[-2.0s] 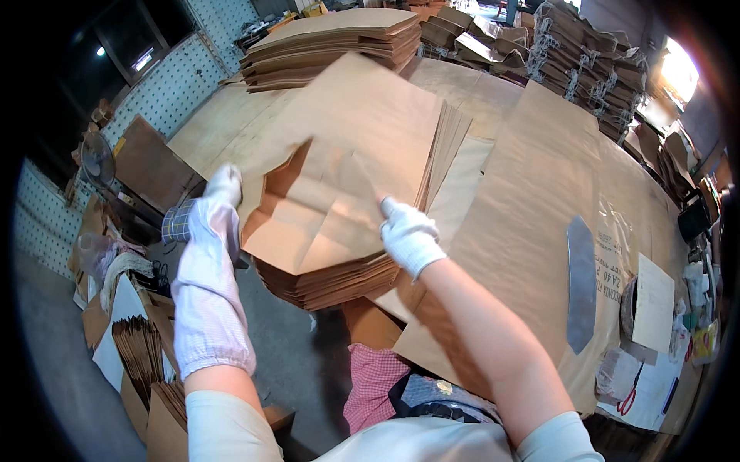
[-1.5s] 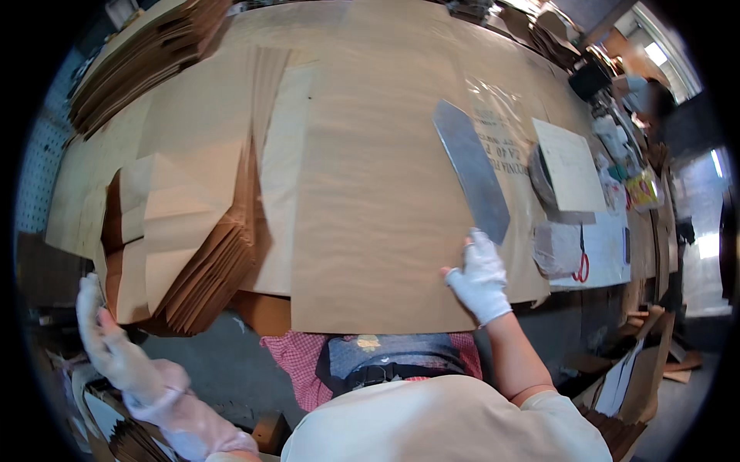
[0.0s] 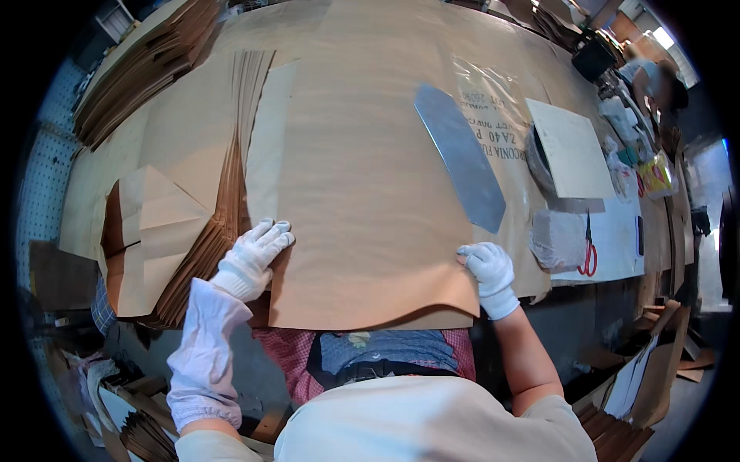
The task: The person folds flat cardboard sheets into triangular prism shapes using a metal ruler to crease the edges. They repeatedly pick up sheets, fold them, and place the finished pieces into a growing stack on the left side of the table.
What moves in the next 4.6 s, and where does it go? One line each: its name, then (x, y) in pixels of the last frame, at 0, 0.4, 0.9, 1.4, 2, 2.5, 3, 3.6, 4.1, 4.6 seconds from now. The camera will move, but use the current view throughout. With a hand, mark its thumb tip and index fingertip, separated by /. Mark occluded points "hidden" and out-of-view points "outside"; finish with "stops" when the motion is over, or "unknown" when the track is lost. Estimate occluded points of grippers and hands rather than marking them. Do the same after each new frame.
brown paper bag sheet: (372, 167) (367, 151) (362, 151) (375, 153) (372, 154) (369, 146) (378, 159) (379, 160) (373, 169) (370, 167)
left hand: (270, 261)/(286, 243) (287, 230)/(276, 241) (284, 222)/(279, 234) (290, 227)/(280, 214) (337, 230)/(320, 177) (332, 248)/(323, 201) (332, 218)/(338, 206) (434, 265)/(439, 248) (387, 223)/(385, 186) (274, 234)/(295, 222)
right hand: (462, 261)/(461, 254) (466, 238)/(475, 239) (469, 237)/(480, 221) (409, 241)/(416, 199) (435, 242)/(448, 198) (379, 260)/(377, 207) (426, 308)/(422, 270) (483, 248)/(457, 219) (419, 263)/(431, 220) (390, 244)/(406, 195)

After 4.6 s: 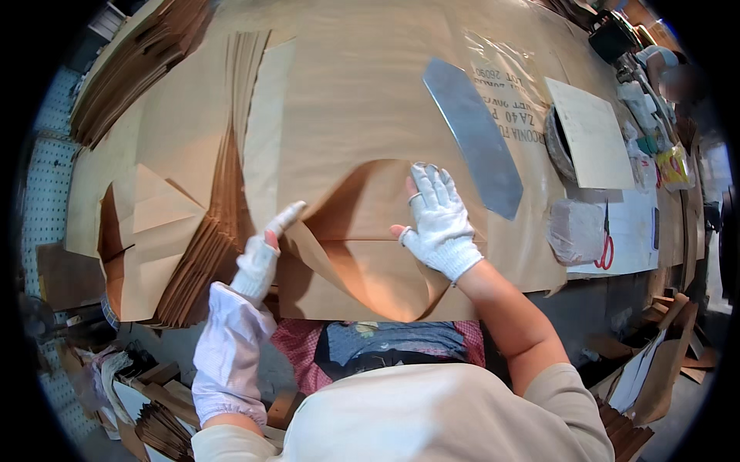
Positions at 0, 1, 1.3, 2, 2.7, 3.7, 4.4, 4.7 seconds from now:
brown paper bag sheet: (376, 150) (379, 139) (390, 132) (381, 130) (386, 128) (384, 133) (389, 126) (386, 127)
pointed metal ruler plate: (475, 136) (465, 121) (394, 238) (378, 233) (393, 229) (390, 211) (389, 222) (389, 205)
left hand: (274, 227)/(297, 211) (381, 246)/(371, 182) (346, 247)/(324, 208) (339, 280)/(335, 243) (323, 282)/(329, 245) (349, 227)/(324, 179) (335, 232)/(332, 198) (302, 239)/(291, 228)
right hand: (400, 232)/(416, 179) (497, 145)/(508, 142) (461, 210)/(466, 209) (438, 207)/(442, 195) (388, 258)/(393, 208) (434, 226)/(461, 189) (431, 242)/(448, 197) (450, 202)/(464, 184)

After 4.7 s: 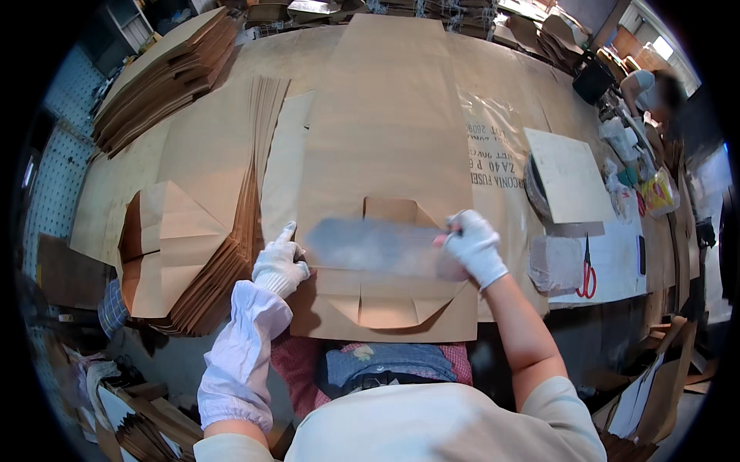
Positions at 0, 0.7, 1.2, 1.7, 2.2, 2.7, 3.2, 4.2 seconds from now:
brown paper bag sheet: (387, 179) (202, 170) (205, 188) stops
brown paper bag sheet: hidden (357, 171) (375, 188) (384, 205) (383, 195) (382, 181) stops
pointed metal ruler plate: (387, 248) (458, 192) stops
left hand: (309, 272)/(300, 262) (106, 195)/(108, 191) (124, 276)/(119, 271) (314, 272)/(319, 247) (278, 282)/(296, 270) (302, 249)/(294, 257) (302, 245)/(291, 243) (346, 243)/(342, 207)
right hand: (440, 245)/(453, 230) (279, 201)/(272, 176) (344, 279)/(340, 248) (466, 272)/(482, 260) (467, 284)/(467, 276) (473, 261)/(483, 264) (423, 268)/(430, 226) (437, 294)/(444, 251)

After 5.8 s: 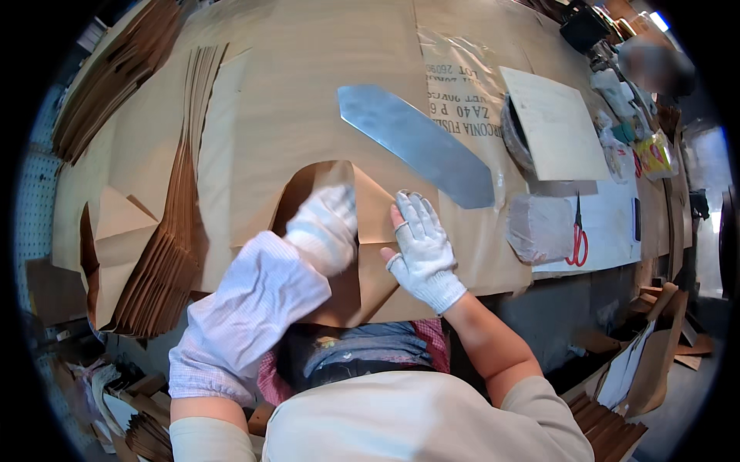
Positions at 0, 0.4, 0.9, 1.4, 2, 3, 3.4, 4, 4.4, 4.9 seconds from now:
brown paper bag sheet: (335, 156) (344, 156) (326, 156) (324, 152) (333, 130) (341, 123) (334, 129) (331, 137) (344, 138) (335, 145)
pointed metal ruler plate: (416, 143) (416, 143) (416, 143) (407, 127) (345, 239) (347, 226) (341, 229) (332, 233) (341, 217) (335, 237)
left hand: (346, 233)/(346, 199) (308, 208)/(316, 169) (283, 269)/(266, 222) (305, 277)/(283, 219) (295, 257)/(263, 214) (282, 282)/(283, 244) (277, 288)/(281, 248) (287, 270)/(288, 256) (300, 241)/(282, 212) (309, 258)/(315, 216)
right hand: (388, 255)/(396, 206) (392, 262)/(401, 213) (348, 223)/(359, 172) (432, 164)/(459, 136) (404, 207)/(407, 205) (345, 260)/(344, 207) (338, 263)/(339, 209) (399, 258)/(390, 248) (394, 239)/(413, 202) (387, 250)/(376, 221)

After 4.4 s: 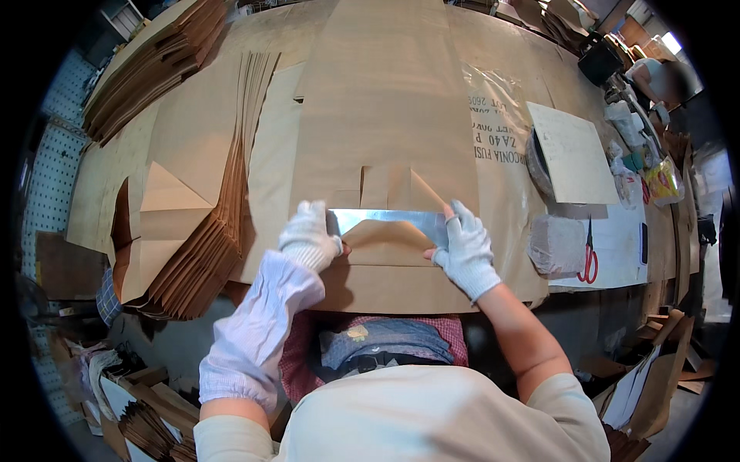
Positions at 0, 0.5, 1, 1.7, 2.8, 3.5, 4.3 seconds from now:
brown paper bag sheet: (387, 156) (380, 161) (380, 149) (281, 162) (184, 167) stops
brown paper bag sheet: hidden hidden hidden (370, 94) (374, 172) (370, 162) (372, 160)
pointed metal ruler plate: (385, 225) (379, 241) (367, 243) (461, 160) stops
left hand: (341, 245)/(327, 216) (349, 261)/(360, 222) (313, 248)/(300, 225) (162, 160)/(168, 147) (295, 257)/(289, 228) (278, 240)/(274, 248) (284, 227)/(277, 234)
right hand: (428, 250)/(447, 218) (422, 258)/(415, 231) (423, 253)/(440, 212) (383, 209)/(384, 205) (455, 255)/(471, 248) (463, 238)/(467, 239) (422, 240)/(425, 203)

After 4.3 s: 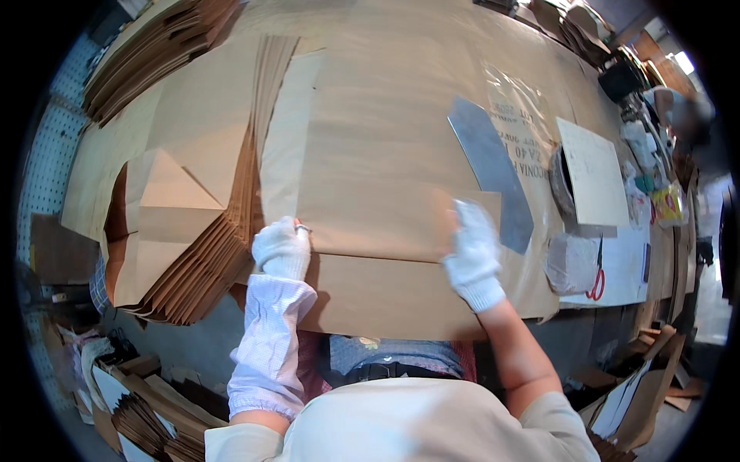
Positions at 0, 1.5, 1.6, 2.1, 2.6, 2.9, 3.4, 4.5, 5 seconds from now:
pointed metal ruler plate: (493, 171) (493, 171) (493, 171) (493, 171) (493, 171) (493, 171) (493, 171) (487, 168) (402, 252)
left hand: (302, 225)/(293, 231) (354, 221)/(350, 188) (348, 192)/(345, 157) (373, 311)/(375, 296) (409, 265)/(416, 242) (411, 221)/(410, 185) (285, 219)/(301, 194) (387, 265)/(381, 203) (327, 282)/(304, 240)
right hand: (445, 250)/(454, 214) (405, 275)/(409, 241) (395, 299)/(393, 279) (525, 277)/(487, 245) (446, 274)/(460, 230) (443, 267)/(460, 226) (419, 255)/(437, 207) (511, 191)/(528, 181) (458, 233)/(464, 232)

